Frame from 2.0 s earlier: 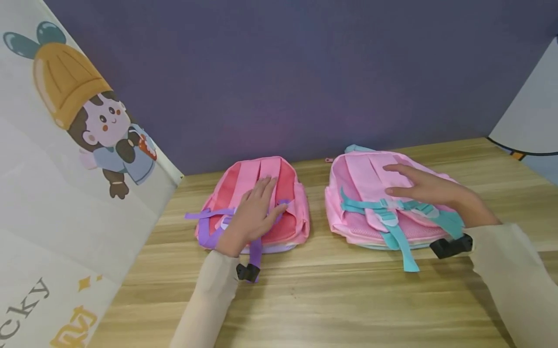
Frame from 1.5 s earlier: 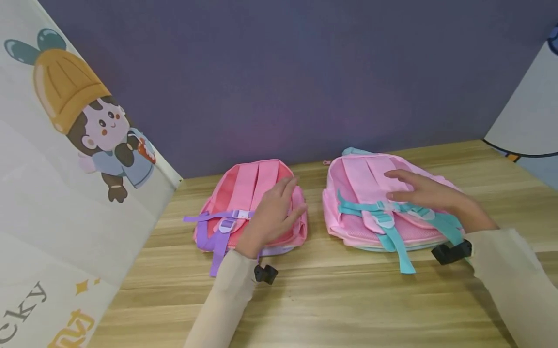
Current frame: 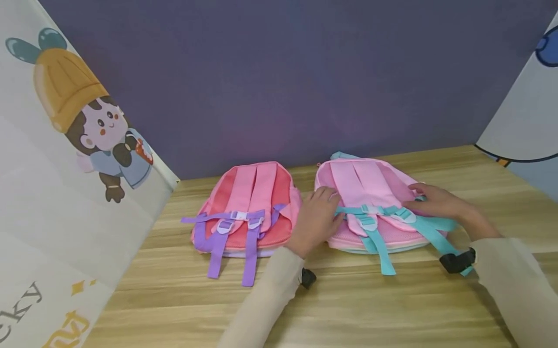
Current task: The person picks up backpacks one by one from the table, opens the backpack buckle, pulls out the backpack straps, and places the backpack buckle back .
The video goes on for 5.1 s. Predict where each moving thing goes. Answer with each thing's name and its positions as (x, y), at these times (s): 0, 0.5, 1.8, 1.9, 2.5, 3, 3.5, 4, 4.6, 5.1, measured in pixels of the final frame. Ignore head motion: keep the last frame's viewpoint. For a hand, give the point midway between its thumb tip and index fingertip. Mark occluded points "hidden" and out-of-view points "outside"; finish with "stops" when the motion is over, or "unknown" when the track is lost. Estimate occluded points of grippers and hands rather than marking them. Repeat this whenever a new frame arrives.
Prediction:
light pink backpack with teal straps: (372, 206) (356, 209) (335, 213) stops
coral pink backpack with purple straps: (249, 209) (242, 209) (225, 211) stops
left hand: (343, 207) (317, 203) (318, 215) (321, 215) (327, 218) stops
right hand: (412, 196) (393, 201) (356, 198) (355, 198) (335, 214) (334, 220) stops

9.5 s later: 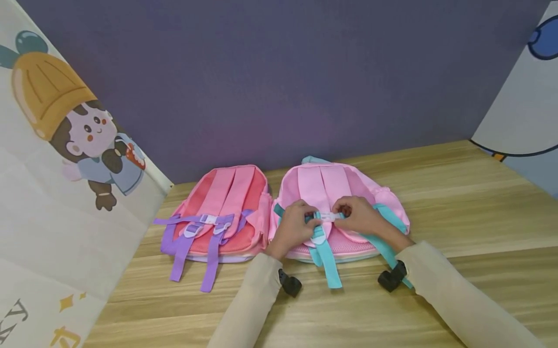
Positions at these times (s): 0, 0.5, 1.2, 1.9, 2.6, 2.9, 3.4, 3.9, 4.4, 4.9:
right hand: (338, 220) (336, 222) (331, 222) (325, 220) stops

